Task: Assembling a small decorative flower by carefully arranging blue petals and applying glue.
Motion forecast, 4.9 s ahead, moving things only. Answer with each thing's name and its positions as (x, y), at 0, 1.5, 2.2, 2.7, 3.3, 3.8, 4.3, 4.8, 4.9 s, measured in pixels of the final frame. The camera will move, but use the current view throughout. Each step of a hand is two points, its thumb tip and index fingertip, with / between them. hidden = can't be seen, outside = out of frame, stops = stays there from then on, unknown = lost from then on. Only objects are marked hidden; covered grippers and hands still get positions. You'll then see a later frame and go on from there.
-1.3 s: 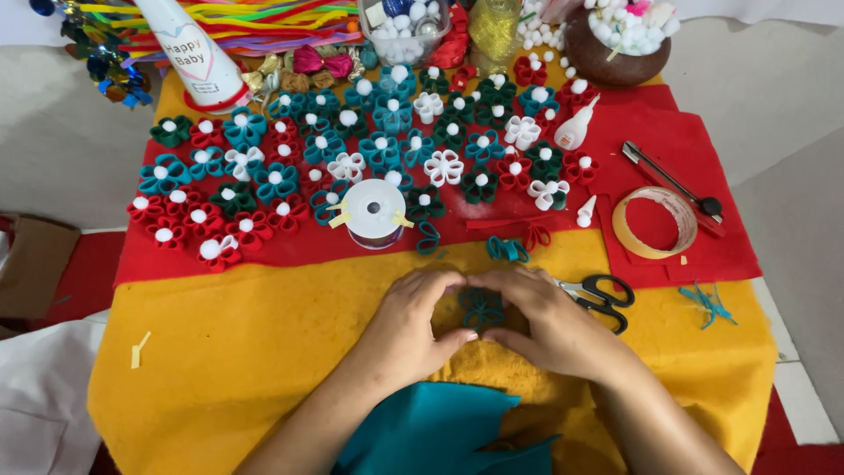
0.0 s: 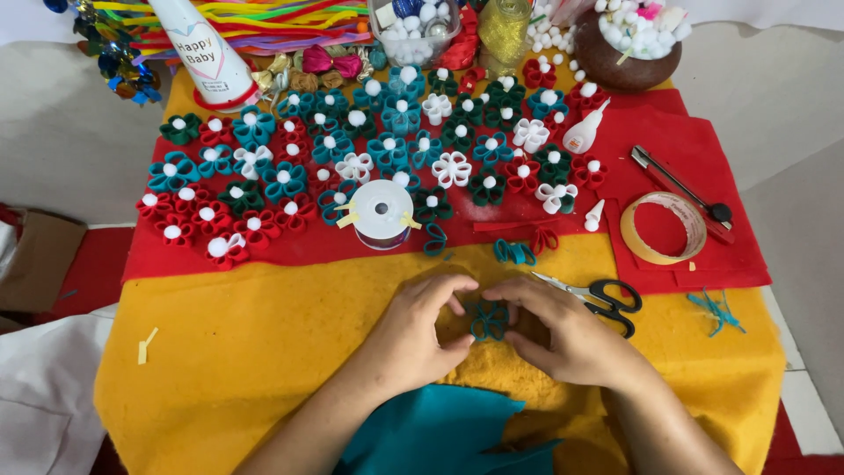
left hand: (473, 339)/(477, 290) (482, 348)/(462, 321) (484, 339)/(468, 317) (489, 346)/(462, 330) (482, 338)/(464, 326) (484, 336)/(460, 330) (485, 338)/(460, 322) (472, 331)/(461, 324) (475, 334)/(460, 325)
right hand: (505, 335)/(486, 298) (500, 309)/(493, 307) (495, 313)/(478, 298) (582, 290)/(576, 278) (644, 266)/(632, 261) (620, 273)/(609, 265) (627, 269)/(616, 263) (620, 268)/(610, 265) (608, 271)/(603, 266)

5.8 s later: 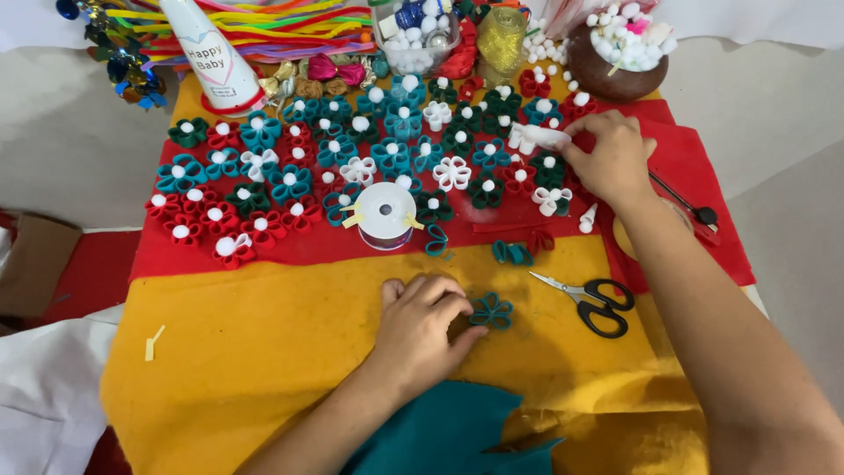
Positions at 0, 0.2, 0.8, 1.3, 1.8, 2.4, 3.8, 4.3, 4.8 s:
teal felt looped flower: (491, 311) (492, 312) (509, 315) (512, 319) (514, 320) (514, 319) (496, 308) stops
small white glue bottle: (546, 137) (549, 137) (588, 270) (563, 316) (560, 318) (553, 323) (597, 248) (603, 242) (614, 241)
left hand: (486, 330)/(467, 316) (484, 328)/(472, 317) (487, 319)/(486, 327) (490, 318)/(492, 330) (495, 324)/(499, 329) (497, 326)/(500, 330) (482, 318)/(483, 310) (482, 324)/(486, 282) (485, 315)/(477, 307)
right hand: (561, 144)/(568, 137) (559, 143)/(561, 133) (601, 275)/(598, 256) (557, 327)/(565, 303) (554, 330)/(558, 308) (546, 333)/(546, 312) (597, 260)/(620, 245) (599, 254)/(617, 230) (602, 251)/(620, 245)

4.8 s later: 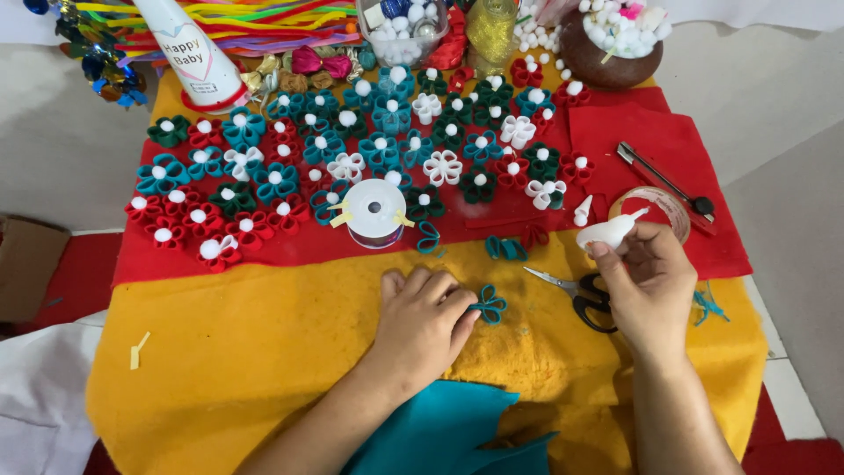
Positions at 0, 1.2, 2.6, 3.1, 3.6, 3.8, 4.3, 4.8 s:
small white glue bottle: (607, 234) (585, 245) stops
left hand: (478, 311)/(469, 303) (475, 327)/(461, 302) stops
right hand: (596, 243)/(613, 237) (576, 264)/(598, 246) (482, 320)/(478, 312) stops

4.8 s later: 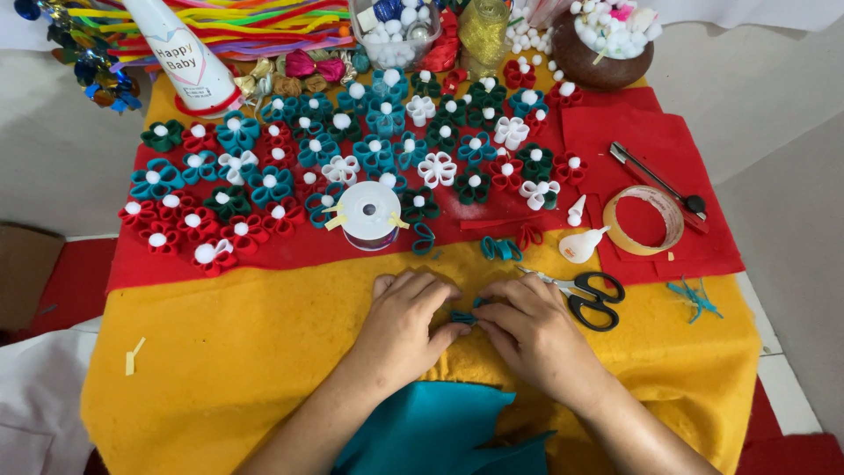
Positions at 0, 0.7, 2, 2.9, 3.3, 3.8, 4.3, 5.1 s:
teal felt looped flower: (468, 314) (473, 316) (481, 313) (481, 317) (491, 319) stops
left hand: (466, 329)/(457, 302) (477, 356)/(468, 344) (483, 369)/(466, 332) (461, 339)/(432, 331) (458, 347)/(420, 332) (491, 409)/(455, 372) (567, 469)/(534, 420) (595, 453)/(589, 423)
right hand: (479, 321)/(476, 316) (492, 321)/(477, 312) (498, 328)/(511, 330) (513, 353)/(526, 347) (534, 375)/(550, 374) (609, 378)/(593, 371) (589, 444)/(565, 442) (561, 417)/(574, 421)

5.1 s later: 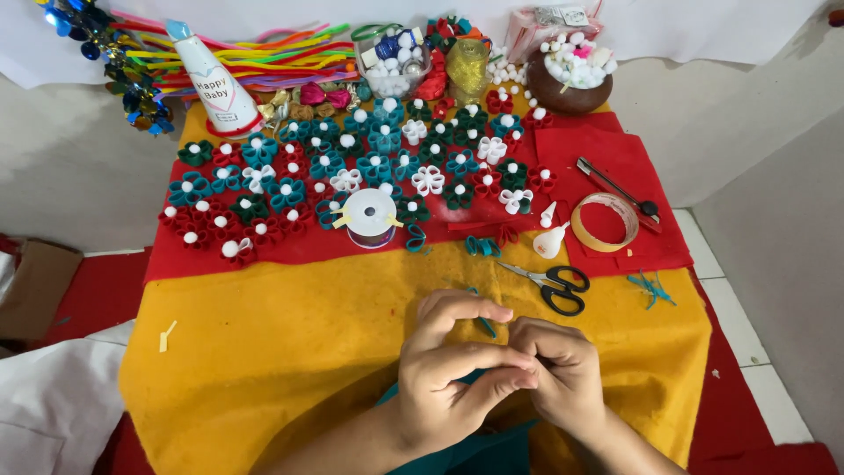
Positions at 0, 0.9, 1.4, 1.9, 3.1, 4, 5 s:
left hand: (531, 373)/(531, 357) (513, 361)/(513, 353) (470, 334)/(463, 324) (481, 357)/(487, 321) (421, 305)/(430, 312) (451, 359)/(440, 305) (529, 436)/(559, 426)
right hand: (515, 362)/(532, 376) (513, 361)/(527, 378) (507, 357)/(515, 375) (505, 344)/(500, 336) (589, 311)/(577, 300) (544, 332)/(545, 322) unknown

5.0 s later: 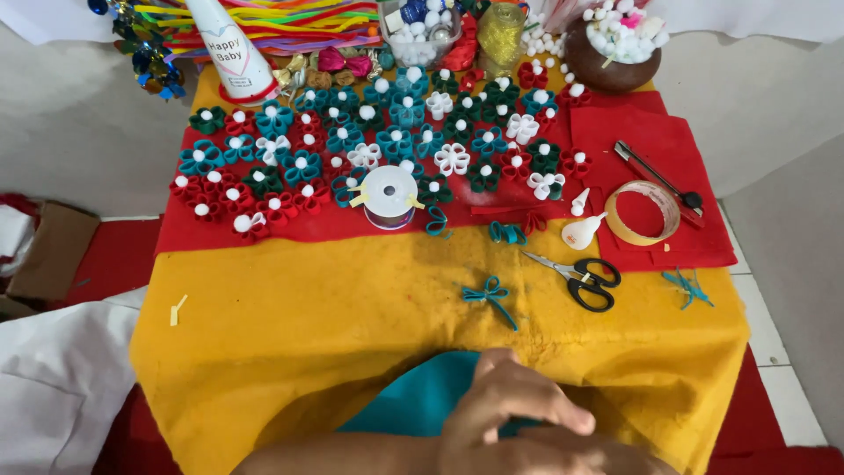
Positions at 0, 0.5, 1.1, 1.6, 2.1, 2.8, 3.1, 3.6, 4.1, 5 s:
left hand: (564, 464)/(595, 451) (535, 473)/(581, 449) (466, 309)/(449, 302) (461, 319)/(459, 291) (463, 311)/(458, 300) (461, 307)/(457, 301) (462, 308)/(457, 301) (463, 302)/(457, 300) (469, 310)/(462, 310) (464, 307)/(459, 310)

